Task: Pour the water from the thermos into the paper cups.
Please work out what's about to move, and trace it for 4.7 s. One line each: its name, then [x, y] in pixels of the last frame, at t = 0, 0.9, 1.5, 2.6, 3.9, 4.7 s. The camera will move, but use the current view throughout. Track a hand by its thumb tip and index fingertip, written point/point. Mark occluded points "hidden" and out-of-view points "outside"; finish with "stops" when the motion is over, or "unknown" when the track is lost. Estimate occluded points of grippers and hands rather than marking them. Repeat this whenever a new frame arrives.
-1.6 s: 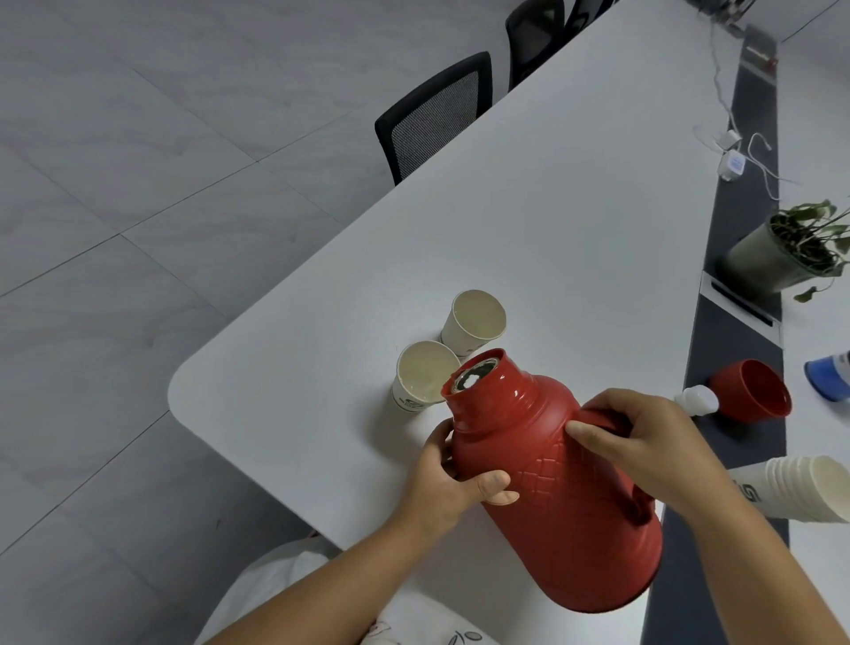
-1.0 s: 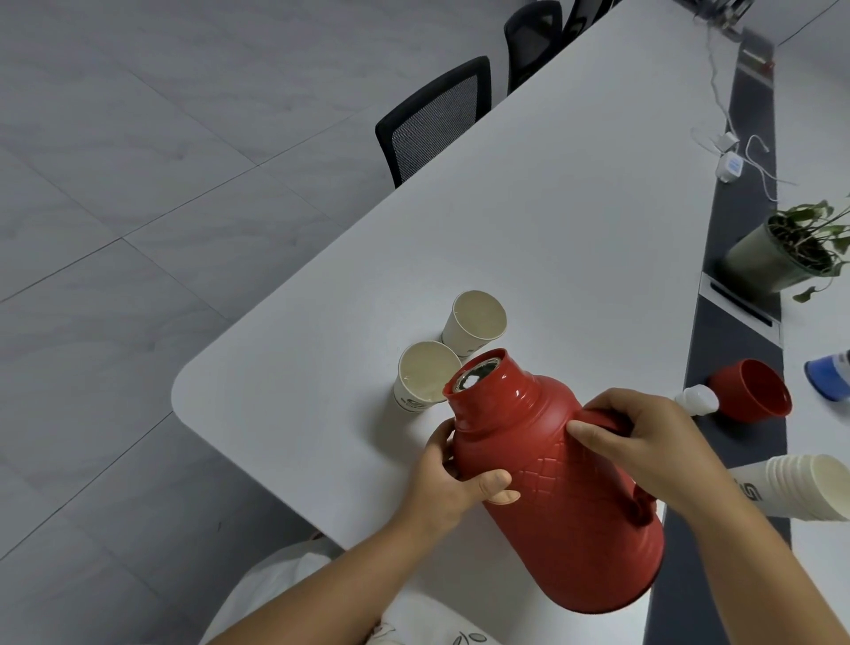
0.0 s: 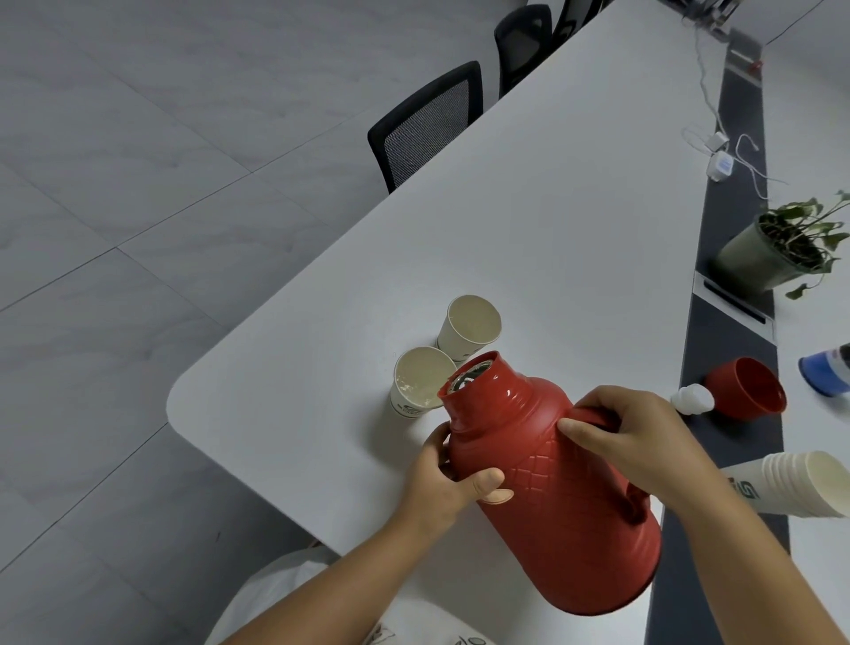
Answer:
red thermos: [554, 487] [595, 378] [617, 294] stops
white paper cup: hidden hidden hidden [821, 488] [741, 465] [525, 366]
left hand: [510, 487]/[484, 431] [615, 411]/[616, 306] [634, 313]/[643, 244] [791, 518]/[780, 455] [546, 500]/[509, 509] [364, 415]/[333, 444]
right hand: [553, 417]/[565, 426] [668, 396]/[660, 411] [670, 312]/[665, 321] [827, 519]/[831, 496] [696, 486]/[772, 440] [503, 383]/[544, 345]

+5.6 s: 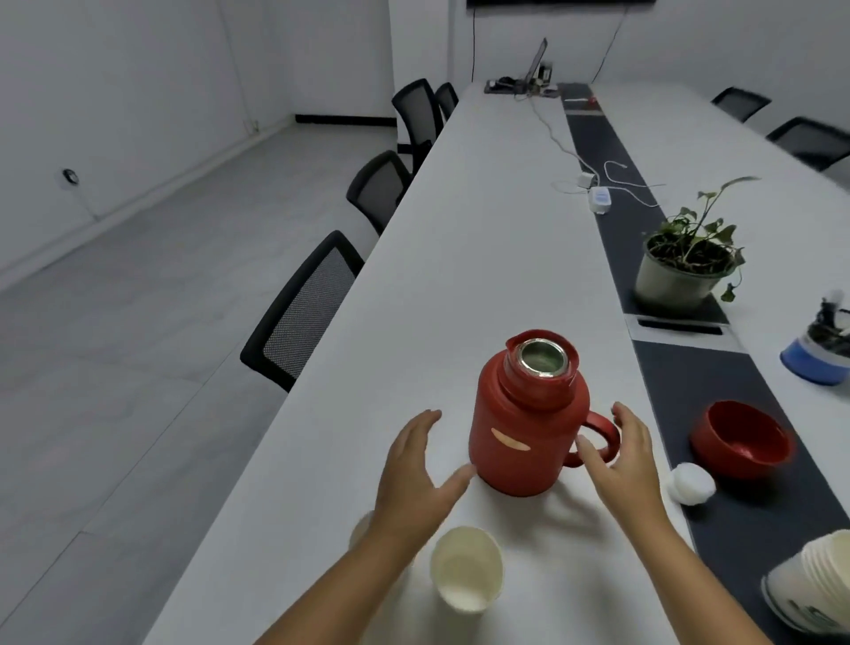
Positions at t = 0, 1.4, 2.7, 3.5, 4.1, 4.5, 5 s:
red thermos: [529, 416] outside outside outside outside outside outside
left hand: [470, 463]/[439, 405] outside/[546, 618] outside/[524, 632] outside/[520, 640] outside outside/[521, 644] outside/[519, 636]
right hand: [578, 440]/[597, 408] outside [603, 616]/[617, 628] [589, 612]/[604, 621] stops

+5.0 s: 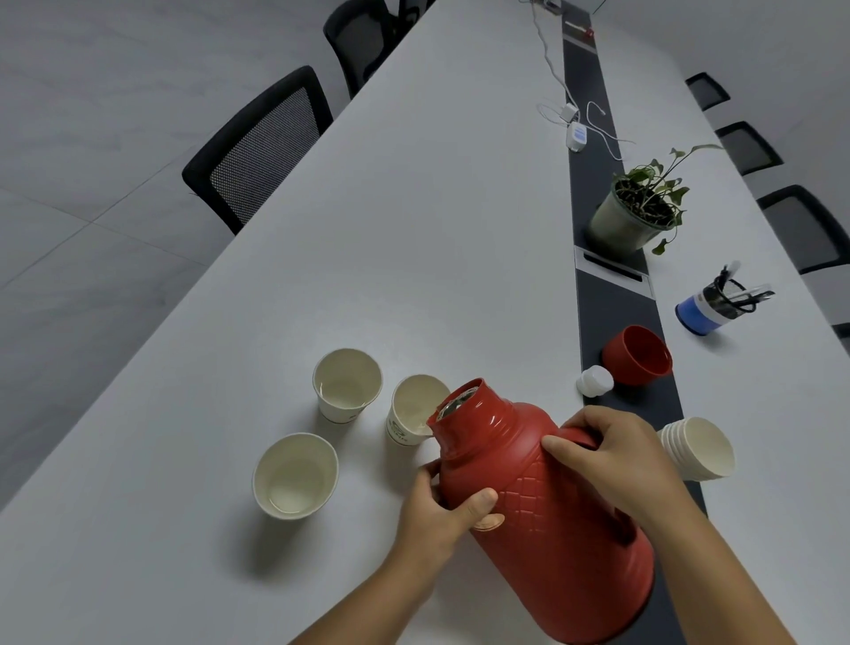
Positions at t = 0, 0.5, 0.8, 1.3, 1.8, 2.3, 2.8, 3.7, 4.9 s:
red thermos: [545, 513] [545, 513] [541, 508] [555, 445] [542, 319] [509, 294] stops
white paper cup: hidden hidden hidden hidden hidden hidden [724, 447] [695, 455] [799, 494]
stack of white paper cups: [696, 450] [696, 450] [696, 450] [696, 450] [696, 450] [696, 450] [696, 450] [709, 467] [676, 459]
left hand: [499, 506]/[464, 459] [498, 503]/[466, 459] [508, 509]/[467, 456] [587, 493]/[525, 381] [561, 344]/[558, 267] [524, 324]/[517, 253] [586, 437]/[584, 394] [731, 490]/[728, 439] [612, 504]/[588, 454]
right hand: [537, 436]/[555, 440] [539, 435]/[557, 441] [546, 441]/[562, 446] [633, 427]/[618, 437] [591, 335]/[589, 355] [552, 307]/[555, 318] [703, 454]/[708, 444] [718, 476]/[704, 459] [761, 527]/outside

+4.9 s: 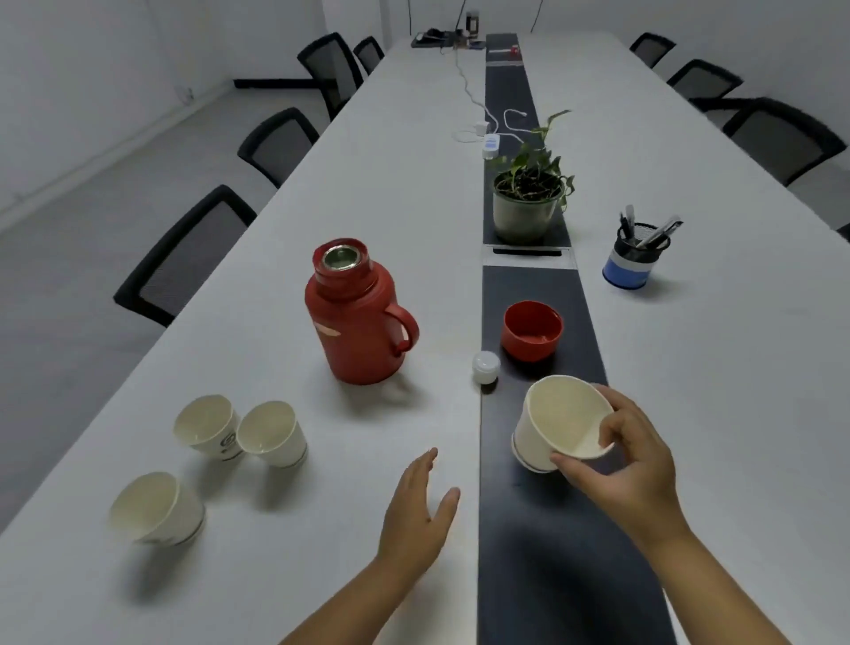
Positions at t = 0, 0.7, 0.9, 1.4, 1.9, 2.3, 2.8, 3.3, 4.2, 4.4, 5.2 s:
red thermos: [355, 315] [355, 315] [355, 315] [355, 315] [355, 315] [355, 315] [346, 325] [310, 417] [269, 619] [259, 621] [252, 632]
white paper cup: [563, 422] [232, 523] [223, 524] [230, 523] stops
left hand: [454, 481]/[432, 438] [155, 608]/[180, 605] [162, 613]/[176, 607] [159, 633]/[177, 602] [123, 487]/[148, 466] [325, 345]/[299, 293] [329, 356]/[326, 294] [254, 482]/[256, 358] outside/[233, 555] outside/[232, 558] outside/[234, 577]
right hand: [535, 466]/[581, 439] [203, 565]/[227, 489] [195, 569]/[219, 492] [198, 567]/[228, 492] [319, 492]/[339, 445] [379, 332]/[388, 315] [387, 347]/[389, 345] [372, 435]/[369, 453] [299, 577]/[308, 595] [271, 556]/[283, 575] [240, 547]/[268, 568]

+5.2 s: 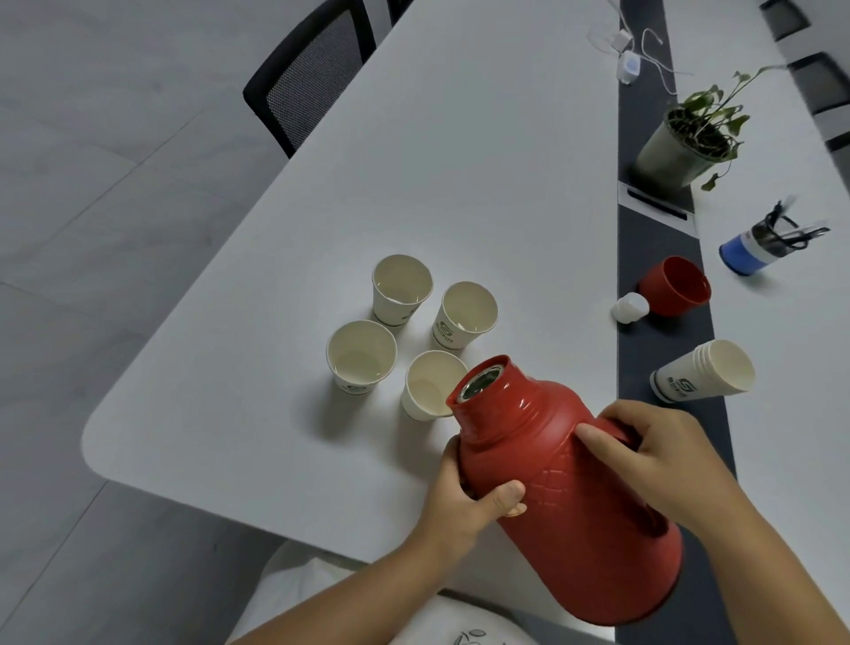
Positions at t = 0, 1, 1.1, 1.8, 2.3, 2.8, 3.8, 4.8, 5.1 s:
red thermos: [567, 492] [564, 496] [564, 495] [564, 489] [567, 491] [570, 493] [632, 385] [592, 225] [591, 227]
left hand: [528, 498]/[497, 441] [523, 489]/[493, 446] [525, 489]/[493, 446] [522, 486]/[496, 440] [527, 493]/[496, 444] [528, 493]/[497, 443] [657, 445]/[615, 312] [614, 250]/[612, 176] [601, 256]/[583, 201]
right hand: [571, 422]/[590, 445] [562, 423]/[580, 444] [561, 420]/[581, 442] [559, 414]/[579, 436] [560, 415]/[581, 440] [566, 418]/[584, 441] [687, 399]/[720, 440] [636, 237]/[629, 262] [658, 253]/[650, 251]

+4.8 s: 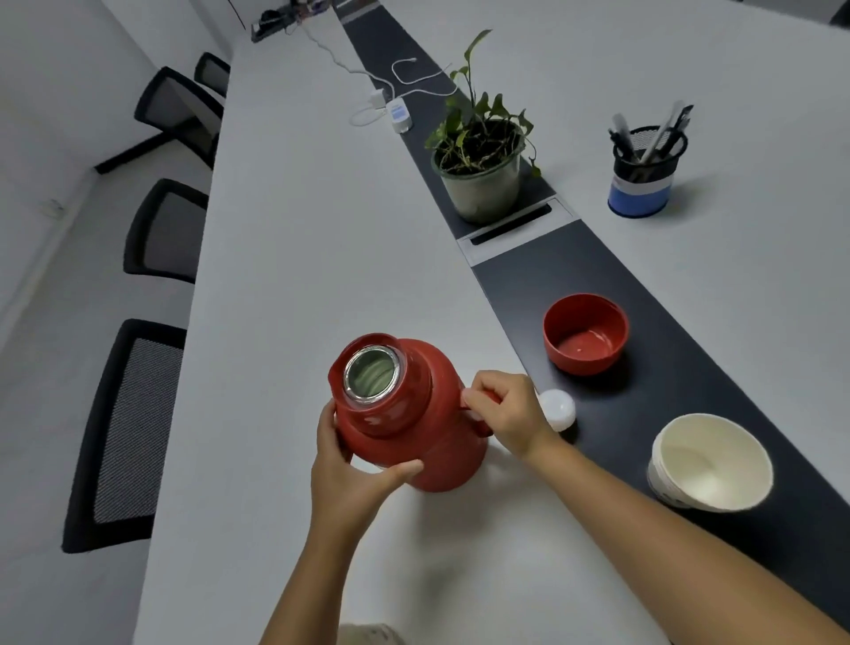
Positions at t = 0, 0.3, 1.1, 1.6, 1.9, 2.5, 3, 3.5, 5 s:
red thermos: [409, 412] [409, 415] [411, 417] [411, 417] [411, 417] [411, 417] [411, 417] [411, 417] outside
white paper cup: [712, 463] [712, 463] [712, 463] [786, 493] outside outside outside outside outside
stack of white paper cups: [704, 465] [704, 465] [697, 472] [747, 491] [750, 492] [749, 463] [749, 463] [749, 463] hidden
left hand: [428, 472]/[358, 388] [429, 471]/[363, 425] [767, 519]/[696, 436] [829, 546]/[755, 456] [835, 544]/[754, 449] outside outside outside outside/[426, 542]
right hand: [459, 394]/[480, 418] [487, 411]/[481, 405] [782, 524]/[770, 500] outside/[812, 521] outside outside/[622, 599] outside/[434, 597] outside/[465, 572] [612, 629]/outside

